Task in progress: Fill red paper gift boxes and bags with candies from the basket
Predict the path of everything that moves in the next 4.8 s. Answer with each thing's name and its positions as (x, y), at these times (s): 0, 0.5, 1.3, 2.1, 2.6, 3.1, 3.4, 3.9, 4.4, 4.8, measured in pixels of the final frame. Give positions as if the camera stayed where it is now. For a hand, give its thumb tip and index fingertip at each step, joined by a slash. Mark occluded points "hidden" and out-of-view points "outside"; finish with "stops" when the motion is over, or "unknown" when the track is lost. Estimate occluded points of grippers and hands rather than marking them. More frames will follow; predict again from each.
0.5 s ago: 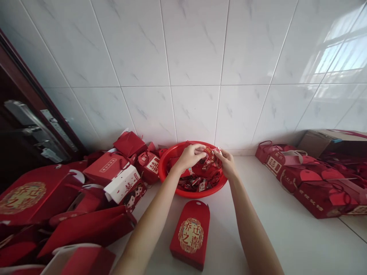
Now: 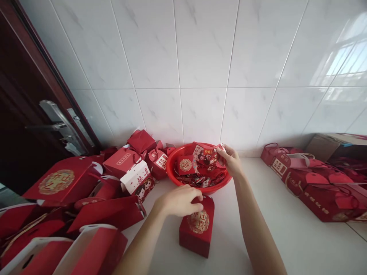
red gift box with gold round emblem: (197, 227) (197, 243) (221, 223) (212, 224) (206, 225) (206, 225) (206, 225) (209, 225) (212, 229) (212, 231)
handful of red wrapped candies: (214, 158) (216, 158) (221, 179) (212, 206) (204, 218) (205, 223) (205, 223) hidden hidden hidden
left hand: (201, 207)/(201, 202) (197, 226)/(214, 213) (201, 225)/(207, 232) unknown
right hand: (216, 148)/(218, 153) (220, 149)/(219, 154) (214, 180)/(225, 185) (206, 203)/(210, 203) (198, 203)/(201, 199) (195, 195)/(197, 190) (207, 203)/(202, 198) (219, 220)/(208, 200) (221, 217)/(217, 196) (223, 217)/(217, 214)

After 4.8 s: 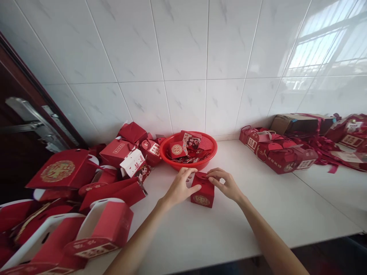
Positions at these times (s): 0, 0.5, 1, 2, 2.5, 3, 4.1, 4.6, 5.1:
red gift box with gold round emblem: (202, 191) (204, 191) (204, 191) (202, 186) (215, 178) (301, 179) (295, 175) stops
red gift box with white interior: (102, 228) (102, 228) (102, 228) (102, 228) (102, 228) (102, 228) (102, 228) (102, 228) (120, 229)
left hand: (199, 185)/(198, 173) (199, 184)/(201, 177) (198, 184)/(199, 177) (205, 189)/(199, 177) (202, 189)/(201, 176) (208, 194)/(209, 186) (194, 186)/(198, 184) (141, 189)/(147, 184) (113, 223)/(115, 219)
right hand: (209, 177)/(205, 178) (208, 182)/(205, 175) (208, 181)/(205, 175) (206, 182)/(202, 173) (214, 183)/(214, 169) (297, 175)/(303, 170) (211, 195)/(204, 192) stops

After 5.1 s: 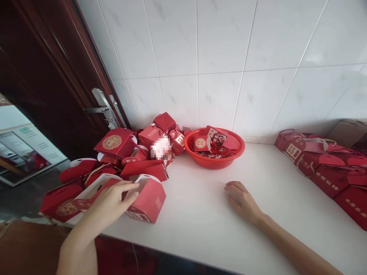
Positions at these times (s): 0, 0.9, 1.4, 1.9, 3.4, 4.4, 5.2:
red gift box with white interior: (144, 199) (235, 179) stops
small red box with round emblem: (200, 143) (200, 143) (200, 143) (202, 139) (185, 121) stops
left hand: (141, 190)/(142, 188) (231, 179)/(228, 161) (223, 164)/(221, 156) (204, 147)/(201, 129) (208, 151)/(212, 148) (213, 140)/(215, 133) (216, 137)/(216, 138)
right hand: (230, 194)/(224, 192) (248, 179)/(241, 172) (253, 176)/(251, 175) (257, 175)/(254, 167) (248, 176)/(246, 172) (242, 146)/(241, 145) (214, 142)/(213, 139)

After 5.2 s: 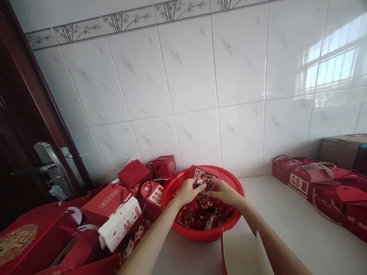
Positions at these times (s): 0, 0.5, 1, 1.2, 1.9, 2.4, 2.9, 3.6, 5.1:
handful of red wrapped candies: (204, 183) (206, 185) (213, 184) (213, 184) (213, 185) (216, 185) (216, 185) (216, 185) (219, 182)
left hand: (206, 184)/(207, 185) (205, 181)/(207, 189) (204, 190)/(206, 178) (206, 189)/(205, 179) (208, 189)/(207, 181) (195, 194)/(200, 192) (199, 208)/(197, 208) (197, 194)/(200, 194) (206, 219)/(206, 215)
right hand: (205, 193)/(203, 187) (207, 182)/(212, 186) (215, 174)/(218, 178) (214, 177)/(216, 180) (209, 186)/(209, 189) (213, 179)/(213, 180) (213, 180)/(213, 182) (212, 181)/(213, 182) (215, 176)/(219, 178)

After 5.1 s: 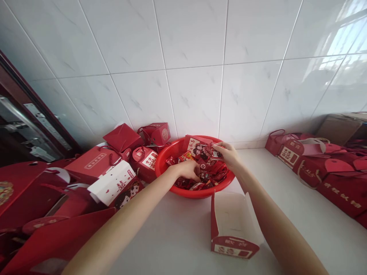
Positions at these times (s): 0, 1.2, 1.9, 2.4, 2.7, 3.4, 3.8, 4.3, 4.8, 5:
left hand: (198, 182)/(198, 179) (205, 184)/(210, 176) (203, 173)/(207, 171) (208, 168)/(207, 162) (210, 157)/(207, 152) (208, 150)/(205, 141) (209, 156)/(207, 142) (206, 145)/(205, 150) (210, 150)/(208, 151) (209, 150)/(206, 152)

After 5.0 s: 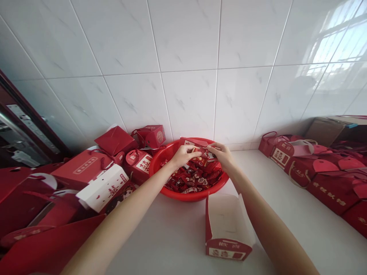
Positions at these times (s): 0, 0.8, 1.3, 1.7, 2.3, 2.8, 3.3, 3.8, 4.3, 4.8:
red gift box with white interior: (228, 227) (228, 227) (228, 227) (228, 227) (228, 227) (228, 227) (228, 227) (228, 227) (228, 227) (226, 237)
handful of red wrapped candies: (204, 154) (204, 158) (202, 156) (203, 153) (203, 153) (202, 152) (205, 152) (208, 152) (209, 149) (225, 203)
orange-red candy packet: hidden hidden hidden hidden hidden hidden (196, 153) (220, 191) (228, 230) hidden
left hand: (204, 153)/(201, 155) (206, 154)/(204, 153) (201, 148)/(200, 148) (177, 177)/(176, 175) (180, 178)/(185, 174) (187, 158)/(187, 151) (198, 149)/(195, 145) (224, 174)/(226, 174) (209, 203)/(219, 204) (208, 204)/(215, 202)
right hand: (204, 146)/(207, 150) (201, 149)/(200, 154) (201, 154)/(201, 150) (202, 151)/(203, 149) (203, 150)/(204, 148) (203, 150)/(203, 148) (203, 149)/(203, 148) (205, 148)/(207, 147) (211, 142)/(212, 143) (226, 209)/(232, 207)

